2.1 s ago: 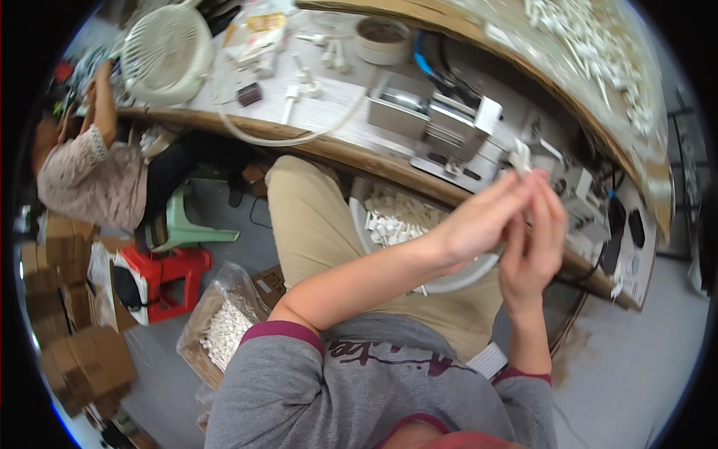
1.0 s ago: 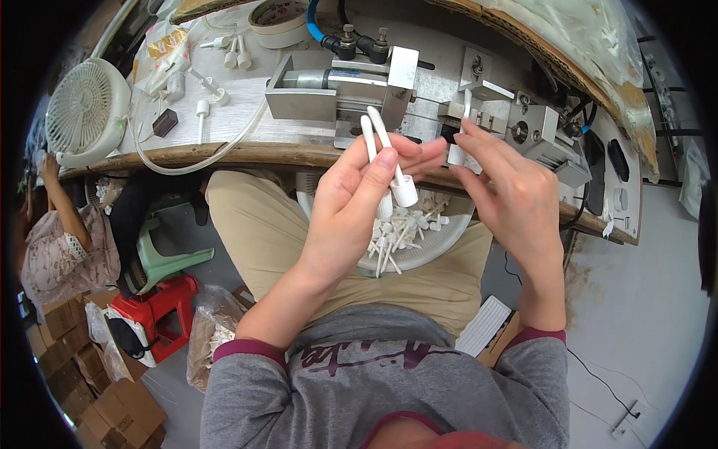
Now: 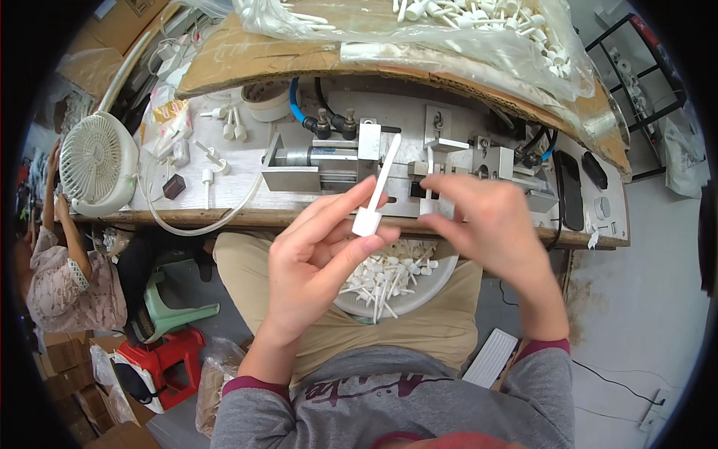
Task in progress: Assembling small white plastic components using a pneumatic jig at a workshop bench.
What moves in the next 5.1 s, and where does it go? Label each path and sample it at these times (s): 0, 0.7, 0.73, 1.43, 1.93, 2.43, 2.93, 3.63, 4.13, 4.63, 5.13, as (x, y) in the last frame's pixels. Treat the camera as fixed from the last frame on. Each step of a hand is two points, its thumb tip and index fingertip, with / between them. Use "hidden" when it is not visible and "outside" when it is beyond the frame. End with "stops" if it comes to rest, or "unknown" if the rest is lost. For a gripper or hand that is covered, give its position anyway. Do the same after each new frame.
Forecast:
white plastic capped stem: (378, 191) (429, 157) (429, 158) (425, 238) hidden hidden hidden hidden hidden hidden hidden
white plastic capped stem: hidden hidden hidden hidden hidden hidden (403, 34) (452, 43) (454, 45) (455, 49) (431, 167)
white plastic capped stem: hidden hidden hidden hidden hidden hidden hidden (487, 49) (489, 50) (559, 18) (539, 144)
left hand: (380, 243)/(371, 182) (422, 220)/(426, 202) (422, 220)/(425, 202) (413, 271)/(420, 250) (390, 298)/(403, 247) (401, 311)/(416, 271) (409, 304)/(430, 265) (464, 58)/(430, 40) (461, 55)/(410, 46) (460, 64)/(451, 40) (416, 222)/(426, 204)
right hand: (438, 206)/(436, 184) (500, 47)/(499, 50) (518, 52)/(515, 53) (599, 226)/(603, 224) (643, 170)/(645, 160) (390, 5)/outside (434, 34)/outside (465, 54)/(465, 39) (470, 59)/(472, 50) (537, 23)/(529, 16) (525, 131)/(519, 111)

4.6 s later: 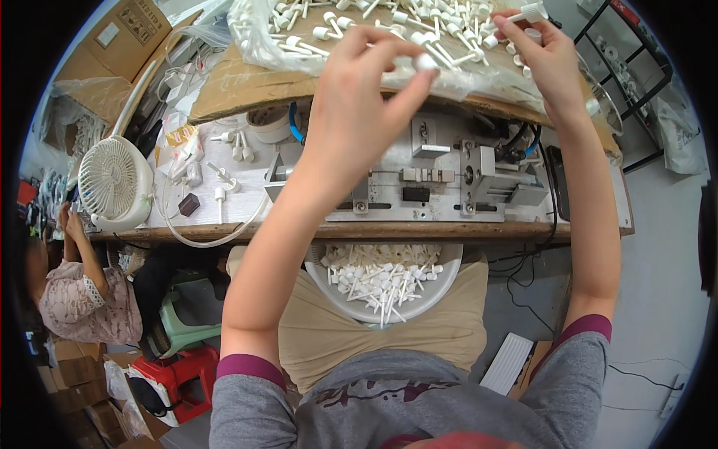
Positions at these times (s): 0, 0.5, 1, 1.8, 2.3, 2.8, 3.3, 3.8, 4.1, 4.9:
white plastic capped stem: (424, 64) (418, 173) (418, 179) hidden hidden hidden hidden hidden hidden hidden
white plastic capped stem: (522, 16) (510, 138) (458, 209) (419, 168) (418, 230) hidden hidden hidden hidden hidden
white plastic capped stem: hidden hidden (533, 200) (537, 207) (415, 181) (418, 166) (416, 165) hidden hidden hidden
white plastic capped stem: hidden hidden hidden hidden hidden hidden (437, 11) (421, 190) (418, 172) hidden
white plastic capped stem: hidden hidden hidden hidden hidden hidden hidden (458, 205) (481, 217) (420, 194)
left hand: (428, 77)/(419, 56) (410, 225)/(418, 207) (441, 243)/(446, 206) (428, 222)/(433, 194) (411, 219)/(417, 192) (418, 222)/(420, 204) (424, 223)/(427, 192) (422, 234)/(426, 195) (418, 226)/(423, 207) (420, 235)/(425, 212)
right hand: (502, 25)/(495, 20) (497, 128)/(486, 111) (474, 217)/(460, 182) (517, 210)/(560, 177) (485, 68)/(503, 27) (427, 52)/(434, 40) (447, 38)/(445, 26) (476, 179)/(464, 153) (481, 190)/(474, 170) (483, 204)/(497, 168)

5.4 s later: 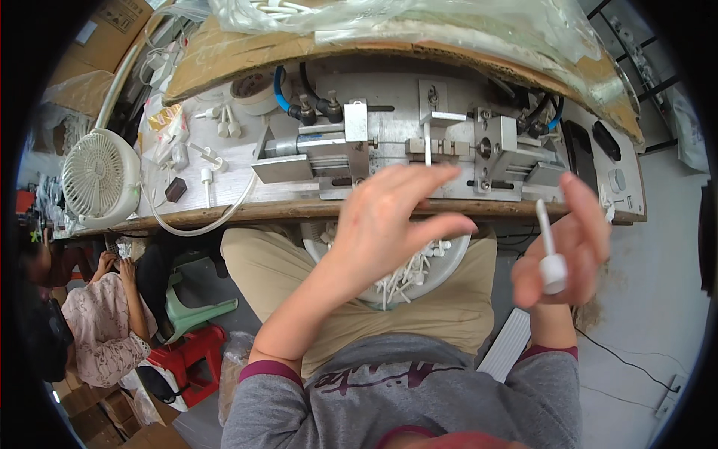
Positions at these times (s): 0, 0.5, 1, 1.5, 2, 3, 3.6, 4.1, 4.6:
white plastic capped stem: (549, 249) (380, 162) (407, 173) (429, 146) (429, 134) (430, 137) (418, 255) hidden hidden
white plastic capped stem: hidden hidden hidden outside outside (508, 162) (431, 157) (436, 176) hidden
left hand: (452, 220)/(452, 178) (406, 236)/(401, 169) (407, 227)/(413, 195) (421, 204)/(431, 181) (422, 198)/(426, 178) (427, 199)/(431, 177) (412, 289)/(419, 265) (418, 298)/(425, 264) (411, 299)/(418, 273)
right hand: (504, 303)/(575, 251) outside outside (430, 11)/outside outside (484, 200)/(499, 162) (438, 199)/(436, 171) (463, 188)/(466, 161) (423, 367)/(403, 329)

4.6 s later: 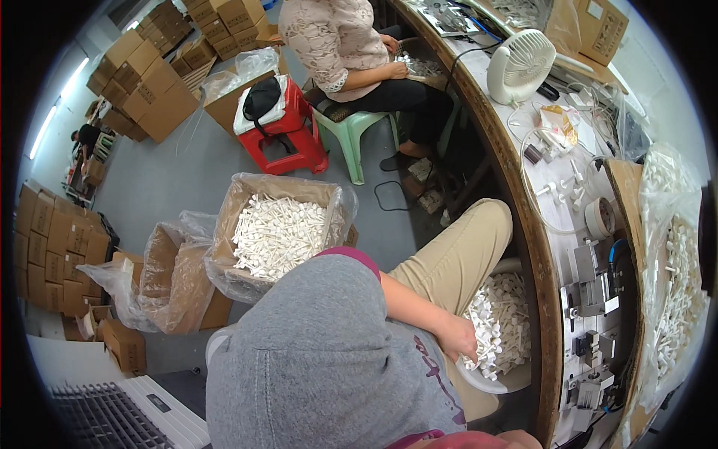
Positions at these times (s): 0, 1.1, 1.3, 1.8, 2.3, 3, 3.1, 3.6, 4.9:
left hand: (450, 363)/(474, 363) (450, 362)/(475, 363) (449, 362)/(474, 362) (450, 362)/(476, 361) (450, 363)/(476, 361) (452, 363)/(479, 363) (451, 364)/(479, 363) (453, 359)/(480, 358) (488, 367)/(516, 371)
right hand: (551, 393)/(582, 370) (551, 385)/(579, 356) (550, 386)/(578, 355) (545, 390)/(575, 358) (542, 391)/(572, 355) (537, 397)/(569, 358) (536, 397)/(569, 358) outside/(567, 414) outside

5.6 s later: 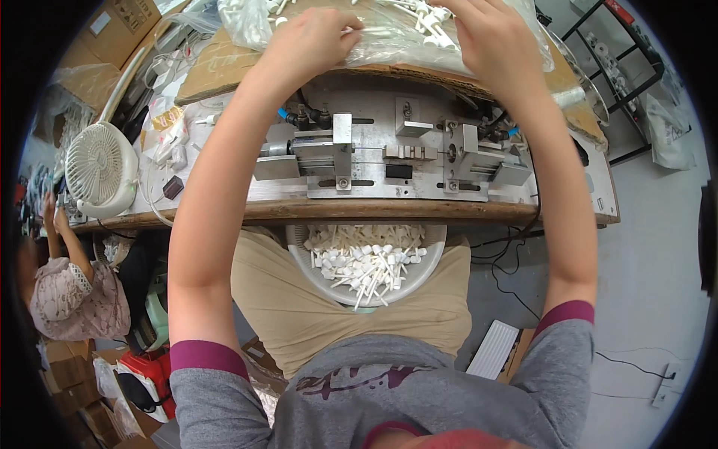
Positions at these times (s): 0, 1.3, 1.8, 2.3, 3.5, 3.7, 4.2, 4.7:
white plastic capped stem: hidden (385, 153) (402, 146) (401, 144) hidden hidden hidden hidden
white plastic capped stem: hidden hidden (480, 97) (461, 171) (398, 162) hidden hidden hidden
white plastic capped stem: hidden hidden (557, 80) (516, 137) (418, 178) (395, 147) (399, 154) hidden
white plastic capped stem: hidden hidden (506, 80) (485, 149) (485, 149) (487, 167) (462, 206) (401, 152)
white plastic capped stem: hidden hidden (557, 101) (522, 158) (478, 203) (510, 190) (493, 193) (489, 167)
left hand: (355, 34)/(354, 26) (378, 180)/(387, 160) (398, 201)/(402, 179) (411, 204)/(413, 173) (416, 219)/(423, 189) (397, 202)/(401, 181) (419, 217)/(429, 182) (399, 206)/(399, 187)
right hand: (454, 22)/(441, 9) (531, 11)/(525, 7) (537, 86)/(521, 70) (506, 143)/(491, 136) (469, 180)/(466, 155) (491, 172)/(489, 152) (468, 189)/(467, 185) (518, 169)/(480, 139)

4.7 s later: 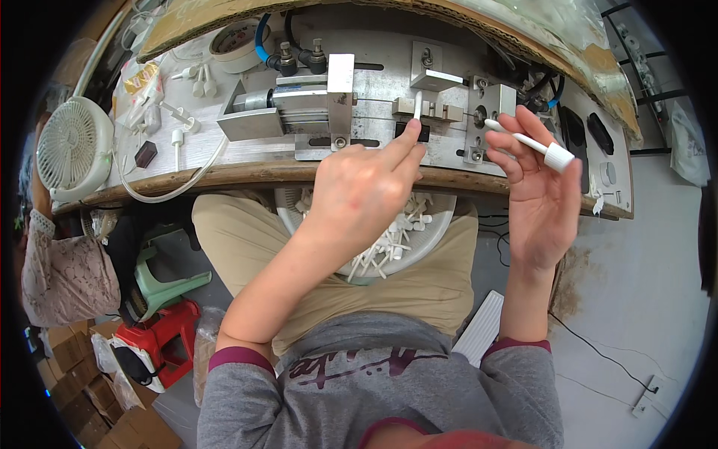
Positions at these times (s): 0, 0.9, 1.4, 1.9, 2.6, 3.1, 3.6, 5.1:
white plastic capped stem: (417, 108) (400, 150) hidden hidden hidden hidden hidden hidden
white plastic capped stem: (532, 144) (418, 97) (413, 137) (413, 158) (497, 191) (470, 194) (420, 216) (407, 307)
white plastic capped stem: hidden hidden hidden hidden (419, 97) (420, 134) hidden hidden
left hand: (410, 174)/(412, 150) outside outside outside (408, 163)/(418, 140) (458, 229)/(451, 189) (434, 198)/(405, 217) (396, 272)/(369, 286)
right hand: (568, 156)/(522, 107) (422, 163)/(422, 136) (432, 156)/(431, 149) (424, 175)/(409, 129) (494, 186)/(503, 152) (464, 193)/(485, 155) (440, 226)/(452, 215) (405, 320)/(438, 317)

